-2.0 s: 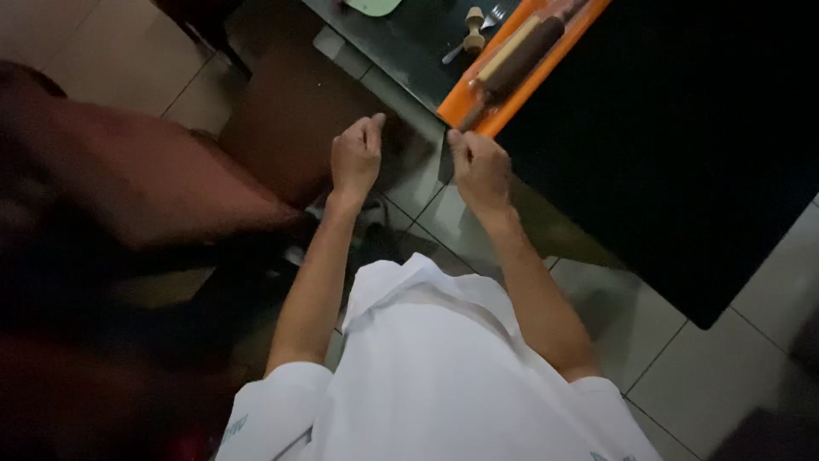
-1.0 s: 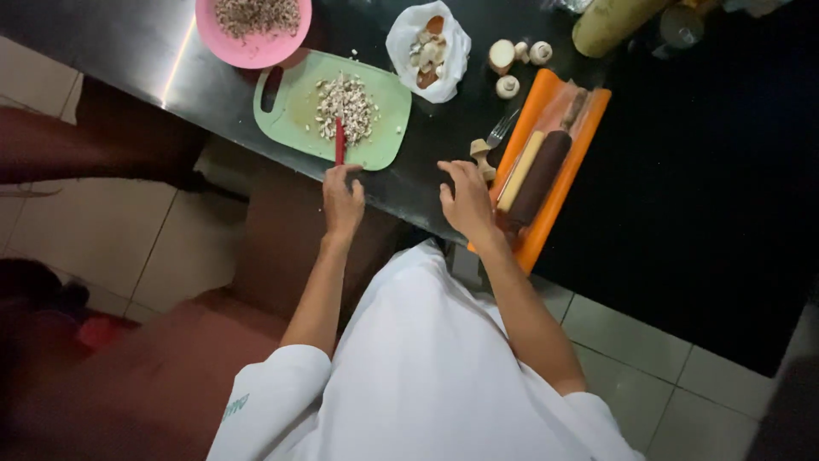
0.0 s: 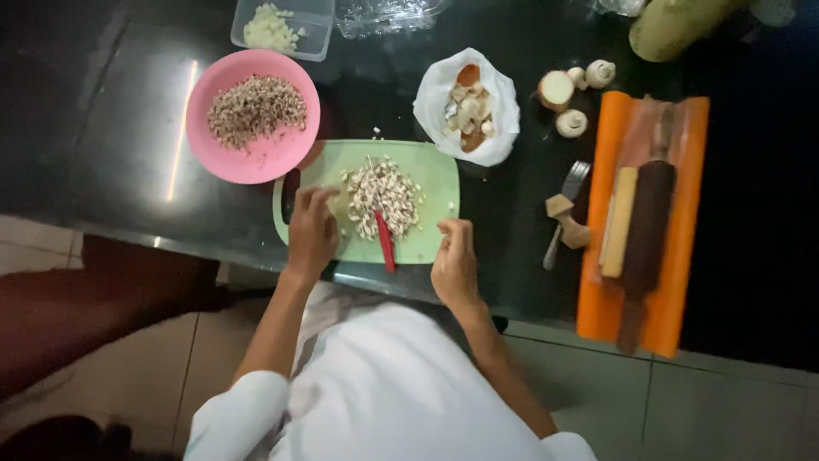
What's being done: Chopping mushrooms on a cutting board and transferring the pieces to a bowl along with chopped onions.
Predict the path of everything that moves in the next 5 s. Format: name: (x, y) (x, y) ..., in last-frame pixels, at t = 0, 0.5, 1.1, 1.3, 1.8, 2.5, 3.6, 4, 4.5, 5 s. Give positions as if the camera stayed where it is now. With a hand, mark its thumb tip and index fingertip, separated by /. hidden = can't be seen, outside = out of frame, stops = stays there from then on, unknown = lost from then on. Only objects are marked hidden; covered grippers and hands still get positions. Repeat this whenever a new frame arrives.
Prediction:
red-handled knife: (381, 225) (381, 225) (378, 220) (388, 222) (443, 233) (432, 226) (384, 229) (378, 228) (363, 229) (371, 231)
left hand: (324, 206)/(329, 189) (314, 207)/(313, 191) (375, 113)/(377, 119) (375, 120)/(374, 120) (348, 148)/(352, 143) (375, 118)/(376, 127) (351, 240)/(333, 193) (342, 216)/(328, 183) (323, 222)/(319, 201) (338, 175)/(339, 155)
right hand: (444, 239)/(443, 224) (381, 245)/(392, 234) (385, 243)/(394, 233) (388, 244)/(396, 236) (437, 256)/(446, 241) (426, 251)/(435, 234) (380, 252)/(379, 234) (373, 252)/(369, 233) (364, 251)/(358, 231) (373, 253)/(368, 233)

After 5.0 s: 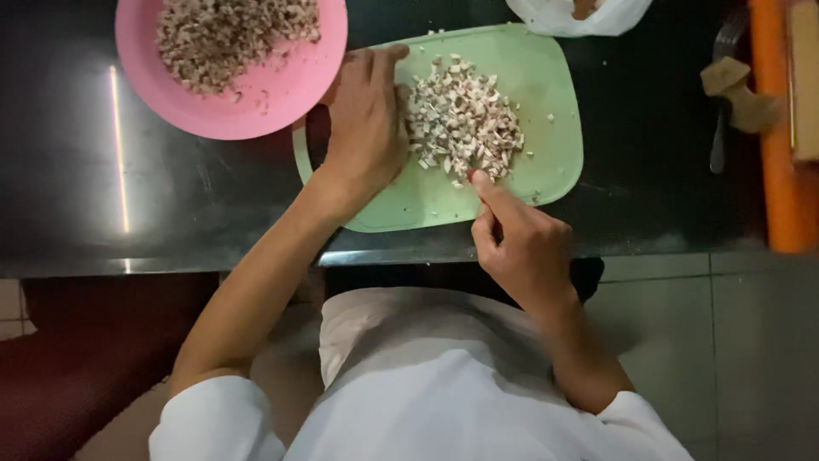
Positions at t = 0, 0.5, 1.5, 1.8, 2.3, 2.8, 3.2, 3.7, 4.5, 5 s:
red-handled knife: (473, 174) (495, 176) (458, 173) (446, 172) (480, 172) (518, 162) (529, 155) (522, 143) (472, 159) (452, 181)
left hand: (399, 97)/(405, 54) (396, 109)/(403, 55) (370, 80)/(366, 40) (368, 87)/(369, 44) (384, 84)/(380, 53) (451, 129)/(432, 71) (429, 92)/(443, 54) (426, 87)/(449, 46) (354, 50)/(382, 40) (346, 50)/(386, 46)
right hand: (490, 206)/(482, 173) (508, 212)/(505, 179) (472, 208)/(466, 175) (467, 206)/(454, 171) (492, 207)/(484, 171) (523, 194)/(520, 163) (542, 185)/(537, 154) (529, 175)/(526, 141) (483, 191)/(475, 162) (472, 216)/(460, 182)

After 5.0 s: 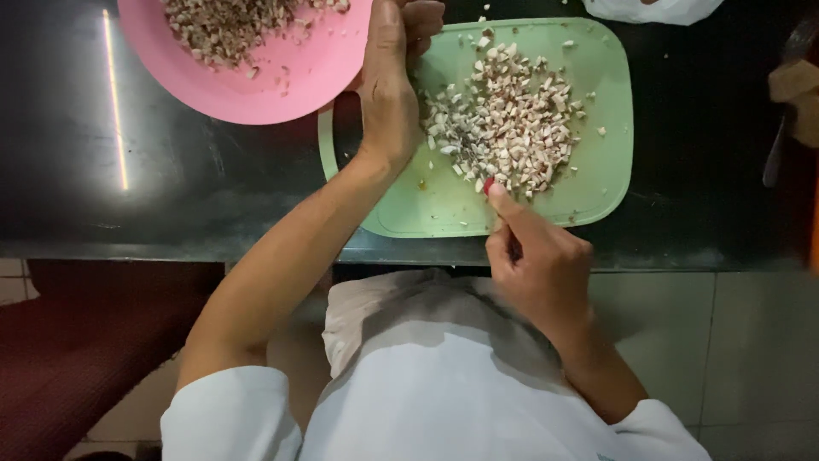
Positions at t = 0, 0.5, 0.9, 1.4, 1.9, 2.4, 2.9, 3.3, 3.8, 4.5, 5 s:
red-handled knife: (488, 183) (477, 194) (493, 207) (523, 206) (550, 205) (556, 198) (578, 189) (564, 177) (585, 174) (541, 182) (548, 194)
pile of pale chopped mushrooms: (504, 118) (504, 118) (504, 118) (504, 118) (504, 118) (504, 118) (514, 126) (516, 141) (519, 119) stops
left hand: (382, 20)/(428, 16) (379, 23)/(426, 13) (378, 24)/(419, 6) (378, 17)/(426, 10) (378, 19)/(425, 8) (379, 22)/(423, 3) (486, 55)/(487, 4) (532, 99)/(547, 83) (456, 179)/(440, 102) (456, 206)/(415, 88) (473, 170)/(460, 87)
right hand: (505, 223)/(497, 186) (497, 233)/(488, 198) (509, 248)/(500, 208) (537, 245)/(536, 207) (553, 239)/(556, 206) (566, 235)/(571, 204) (586, 222)/(594, 193) (578, 212)/(585, 179) (584, 211)/(592, 179) (554, 220)/(554, 189) (553, 229)/(559, 199)

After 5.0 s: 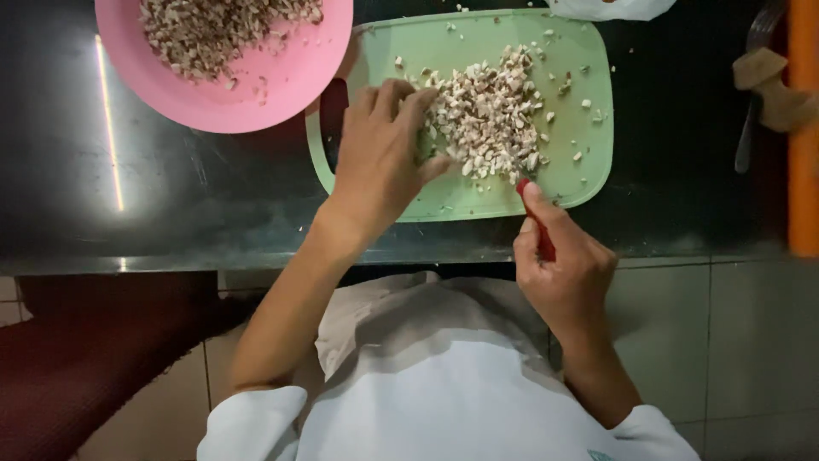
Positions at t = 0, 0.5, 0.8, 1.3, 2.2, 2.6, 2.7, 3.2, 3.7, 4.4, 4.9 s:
red-handled knife: (522, 184) (503, 213) (507, 196) (528, 188) (541, 190) (539, 162) (553, 149) (550, 137) (511, 155) (501, 181) (470, 190)
left hand: (451, 167)/(431, 87) (451, 183)/(432, 96) (455, 186)/(436, 94) (485, 184)/(474, 89) (480, 155)/(464, 82) (418, 127)/(411, 83) (418, 127)/(412, 84) (399, 91)/(414, 67) (381, 44)/(413, 28) (361, 52)/(399, 30) (350, 54)/(391, 30)
right hand: (530, 218)/(532, 187) (516, 246)/(515, 213) (522, 234)/(516, 202) (544, 223)/(544, 193) (547, 223)/(547, 193) (551, 191)/(552, 160) (552, 184)/(553, 152) (558, 173)/(559, 143) (529, 187)/(526, 154) (510, 217)/(502, 186) (490, 226)/(478, 191)

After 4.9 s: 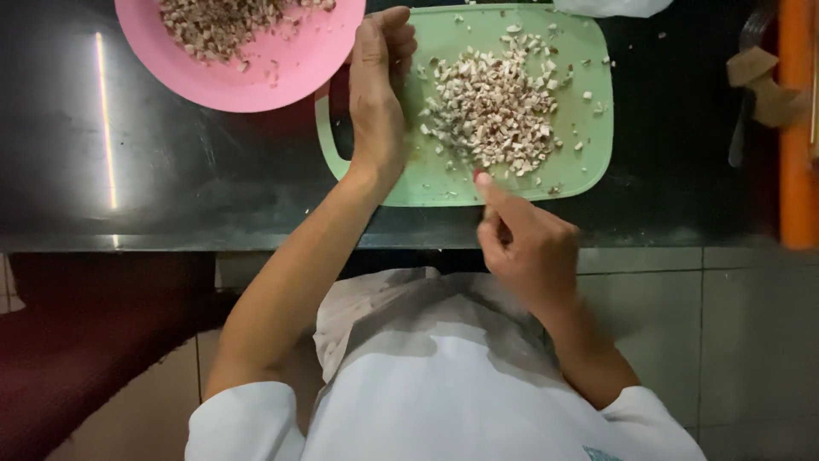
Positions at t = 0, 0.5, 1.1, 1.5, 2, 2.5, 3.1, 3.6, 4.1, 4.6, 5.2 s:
red-handled knife: (477, 174) (504, 184) (540, 188) (560, 164) (528, 160) (494, 168) (476, 183) (508, 160) (500, 158) (521, 150) (566, 130)
pile of pale chopped mushrooms: (494, 106) (494, 106) (508, 110) (516, 110) (501, 106) stops
left hand: (365, 38)/(404, 18) (397, 32)/(419, 11) (467, 29)/(488, 26) (502, 30)/(515, 28) outside/(438, 7) outside outside outside outside outside outside
right hand: (496, 211)/(486, 174) (519, 225)/(514, 188) (551, 219)/(550, 191) (568, 200)/(570, 173) (536, 191)/(534, 160) (508, 204)/(503, 170) (490, 218)/(482, 181) (522, 199)/(518, 163) (511, 193)/(506, 156) (532, 183)/(531, 151) (565, 167)/(564, 134)

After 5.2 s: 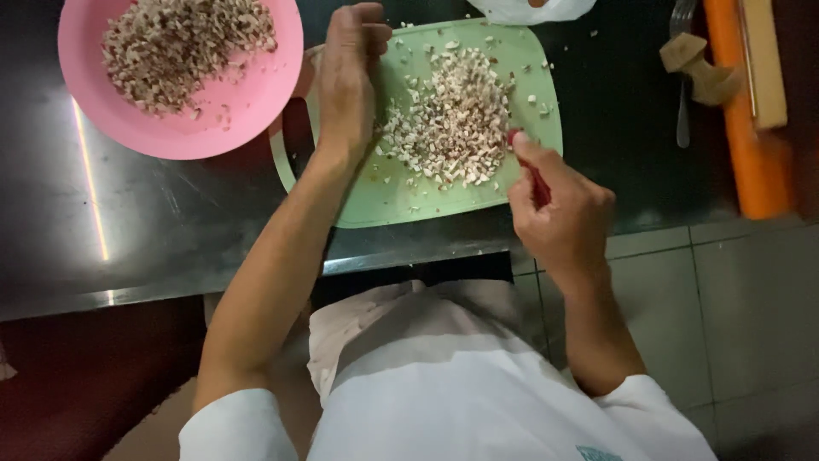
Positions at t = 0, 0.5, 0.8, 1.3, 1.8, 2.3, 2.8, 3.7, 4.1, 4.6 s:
red-handled knife: (512, 134) (552, 125) (507, 142) (514, 129) (485, 146) (472, 151) (488, 159) (538, 144) (531, 119) (523, 70)
pile of pale chopped mushrooms: (450, 120) (471, 119) (465, 132) (442, 126) stops
left hand: (339, 21)/(376, 10) (461, 58)/(470, 21) (439, 99)/(484, 44) (377, 45)/(390, 19) (368, 39)/(379, 12) (368, 31)/(381, 9) (363, 21)/(382, 5) (370, 110)/(406, 70) (278, 199)/(241, 163) (256, 169)/(275, 153)
right hand: (517, 169)/(510, 138) (554, 163)/(555, 134) (526, 173)/(523, 141) (525, 166)/(521, 133) (497, 176)/(491, 145) (483, 185)/(473, 155) (497, 188)/(489, 156) (542, 180)/(542, 151) (543, 153)/(540, 122) (543, 99)/(542, 74)

